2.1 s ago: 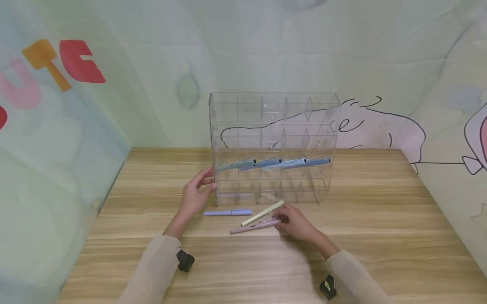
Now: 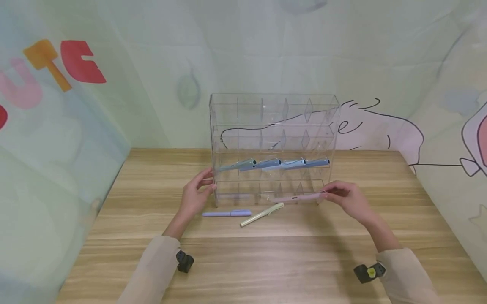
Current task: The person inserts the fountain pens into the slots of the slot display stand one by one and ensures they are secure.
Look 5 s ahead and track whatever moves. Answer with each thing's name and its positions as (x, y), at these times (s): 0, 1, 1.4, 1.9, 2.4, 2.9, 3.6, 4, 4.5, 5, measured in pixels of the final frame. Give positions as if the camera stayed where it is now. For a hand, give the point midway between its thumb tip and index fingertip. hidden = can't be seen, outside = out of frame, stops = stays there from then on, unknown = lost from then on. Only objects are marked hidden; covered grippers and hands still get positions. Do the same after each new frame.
dusty pink fountain pen: (301, 198) (350, 170) (357, 165) (340, 163) (334, 164) stops
right hand: (310, 193) (365, 167) (369, 163) (349, 161) (335, 160) (332, 159) (336, 158) (335, 159) (336, 160) (338, 164)

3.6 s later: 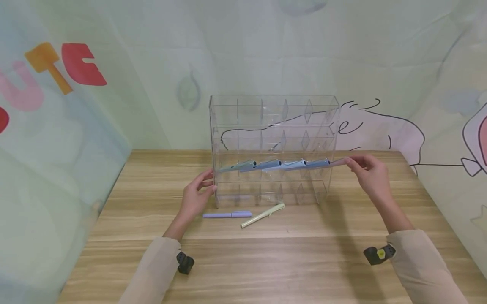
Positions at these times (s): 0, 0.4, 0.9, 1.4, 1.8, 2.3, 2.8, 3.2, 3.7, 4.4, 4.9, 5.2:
cream fountain pen: (263, 215) (263, 215) (263, 215) (263, 215) (263, 215) (263, 215) (263, 215) (262, 216) (263, 214) (264, 216) (265, 223) (267, 225)
right hand: (337, 158) (336, 160) (336, 160) (338, 165) (328, 182) (292, 205) (271, 212) (267, 212) (268, 213) (271, 217) (273, 222) (276, 223)

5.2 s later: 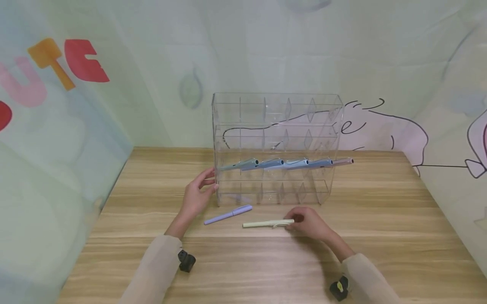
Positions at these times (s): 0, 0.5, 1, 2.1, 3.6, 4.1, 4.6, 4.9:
cream fountain pen: (269, 224) (271, 225) (273, 201) (243, 190) (238, 191) stops
right hand: (277, 222) (280, 221) (283, 201) (247, 190) (243, 188) (245, 188) (249, 202) (243, 210)

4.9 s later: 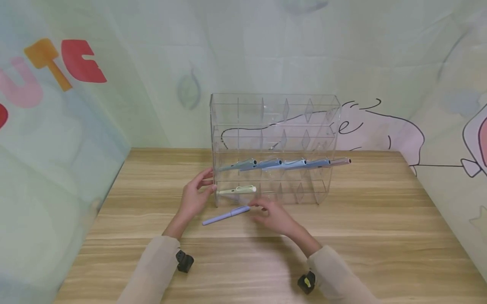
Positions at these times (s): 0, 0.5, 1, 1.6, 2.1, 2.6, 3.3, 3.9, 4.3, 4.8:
lavender fountain pen: (226, 215) (226, 215) (228, 213) (228, 213) (227, 218) (232, 221) (266, 200) (270, 188) (260, 189) (261, 191)
right hand: (241, 210) (234, 212) (234, 214) (236, 218) (237, 220) (242, 220) (277, 196) (280, 186) (265, 186) (264, 185)

